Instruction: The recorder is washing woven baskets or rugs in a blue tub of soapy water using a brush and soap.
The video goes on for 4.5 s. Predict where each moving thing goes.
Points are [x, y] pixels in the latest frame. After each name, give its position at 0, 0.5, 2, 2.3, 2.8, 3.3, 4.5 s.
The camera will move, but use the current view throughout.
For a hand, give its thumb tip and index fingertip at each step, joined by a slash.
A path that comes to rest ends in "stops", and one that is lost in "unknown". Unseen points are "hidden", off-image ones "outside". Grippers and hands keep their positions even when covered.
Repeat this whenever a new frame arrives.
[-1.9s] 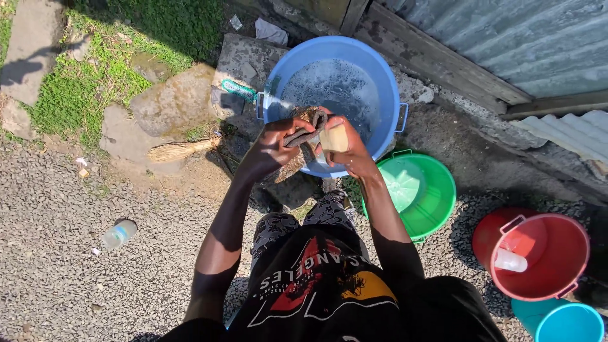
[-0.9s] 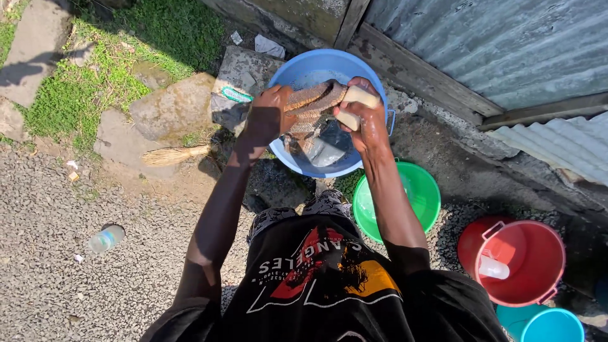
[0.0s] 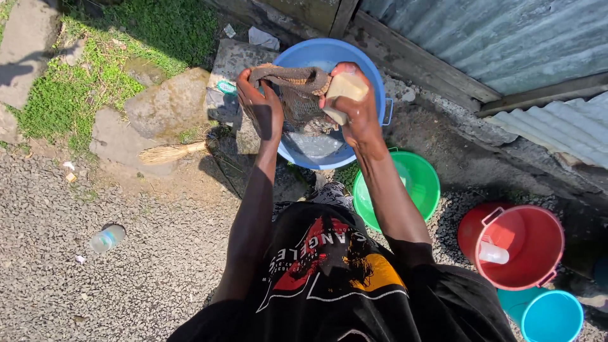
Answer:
brown woven knit cloth: [299, 95] [299, 128] [289, 131] [291, 119] [291, 117] [297, 115] [320, 126]
beige soap bar: [344, 92] [312, 161] hidden hidden [285, 135] [301, 148] hidden
left hand: [263, 80]/[251, 71] [290, 125]/[287, 126] [279, 100]/[285, 98] [283, 107]/[289, 110] [266, 126]/[274, 126] [286, 110]/[292, 110] [316, 122]/[322, 116]
right hand: [334, 103]/[334, 72] [307, 173]/[302, 156] [273, 119]/[269, 115] [291, 115]/[294, 105] [282, 126]/[285, 111] [292, 145]/[301, 125] [319, 122]/[314, 115]

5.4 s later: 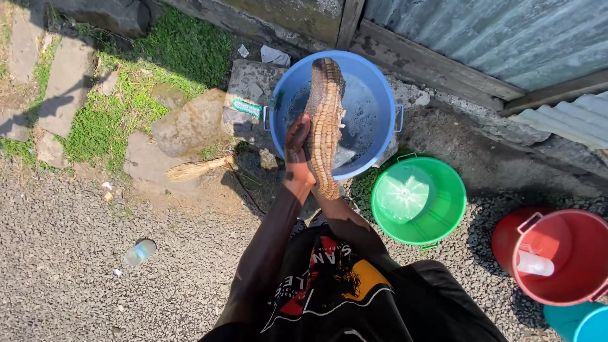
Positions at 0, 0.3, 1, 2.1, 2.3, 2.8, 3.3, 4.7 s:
brown woven knit cloth: [325, 123] [311, 126] [272, 126] [268, 175] [269, 165] [276, 156] [257, 120] [280, 141]
beige soap bar: hidden hidden [346, 144] [296, 142] [287, 142] hidden hidden [292, 138]
left hand: [303, 121]/[314, 120] [285, 112]/[297, 107] [234, 140]/[240, 136] [237, 158]/[241, 163] [248, 155]/[253, 155] [261, 150]/[265, 149] [238, 133]/[246, 130] [278, 139]/[282, 138]
right hand: [319, 134]/[316, 126] [320, 148]/[310, 140] [356, 136]/[351, 136] [304, 157]/[307, 155] [282, 145]/[284, 142] [279, 125]/[274, 120] [313, 130]/[313, 123] [304, 127]/[291, 126]

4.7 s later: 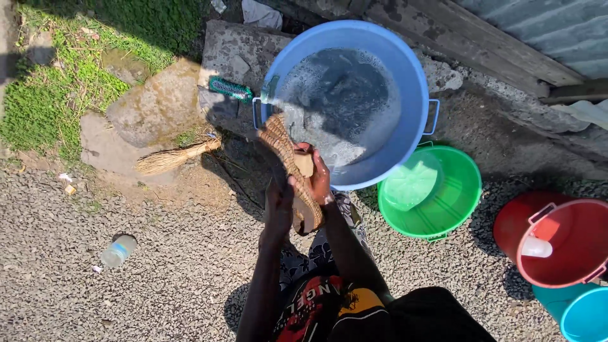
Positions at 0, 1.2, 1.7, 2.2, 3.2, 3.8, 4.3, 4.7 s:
brown woven knit cloth: [290, 171] [297, 154] [325, 173] [309, 163] [276, 172] [300, 159] [286, 154] [297, 155]
beige soap bar: [303, 163] [285, 187] [315, 188] [337, 188] [295, 178] [294, 168] [293, 159] [314, 123]
left hand: [290, 178]/[292, 168] [284, 163]/[295, 158] [310, 166]/[319, 149] [286, 173]/[291, 168] [276, 185]/[291, 181] [287, 171]/[302, 166] [288, 161]/[289, 149] [269, 154]/[289, 141]
right hand: [318, 151]/[301, 146] [278, 191]/[272, 172] [335, 167]/[329, 160] [348, 169]/[335, 164] [286, 175]/[289, 167] [317, 137]/[304, 136] [280, 158]/[295, 143] [294, 158]/[302, 140]

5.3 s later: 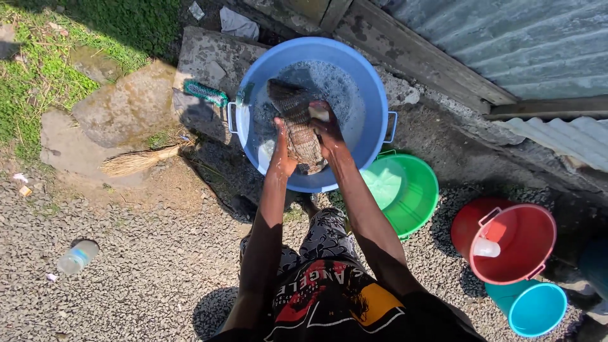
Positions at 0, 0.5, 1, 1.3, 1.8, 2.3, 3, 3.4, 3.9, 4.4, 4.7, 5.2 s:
brown woven knit cloth: [298, 125] [310, 124] [296, 119] [294, 124] [281, 129] [287, 131] [297, 141] [315, 138] [306, 163] [294, 155] [298, 175] [294, 160]
beige soap bar: [319, 114] [348, 128] [339, 120] [295, 151] [292, 137] hidden hidden hidden [281, 178] [289, 182] [284, 139] [316, 171]
left hand: [275, 124]/[294, 116] [298, 129]/[298, 118] [331, 161]/[319, 132] [272, 134]/[289, 129] [276, 141]/[295, 129] [294, 139]/[304, 128] [307, 148]/[308, 128] [328, 141]/[298, 129] [283, 141]/[297, 131] [274, 152]/[286, 141] [282, 156]/[295, 148] [294, 163]/[297, 152]
right hand: [309, 122]/[312, 104] [341, 123]/[348, 114] [332, 119]/[335, 109] [283, 152]/[290, 133] [287, 134]/[290, 107] [310, 109]/[317, 98] [318, 117]/[322, 111] [309, 122]/[311, 109] [280, 185]/[273, 179] [276, 181]/[276, 171] [281, 143]/[279, 129] [308, 165]/[311, 153]

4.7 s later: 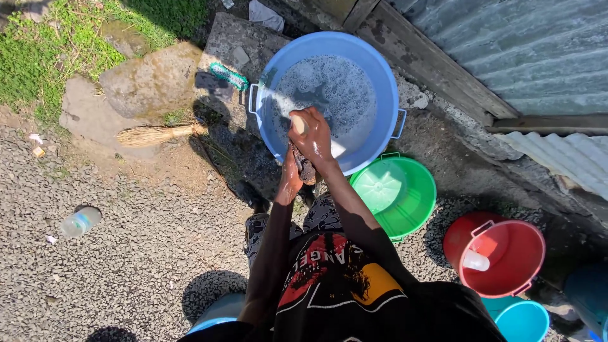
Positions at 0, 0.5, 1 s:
brown woven knit cloth: [304, 163] [303, 148] [316, 143]
beige soap bar: [297, 123] [323, 160] [338, 149]
left hand: [290, 147]/[303, 141] [302, 152]/[305, 143] [324, 167]/[318, 144]
right hand: [294, 128]/[294, 114] [316, 153]/[320, 143] [334, 151]/[329, 143]

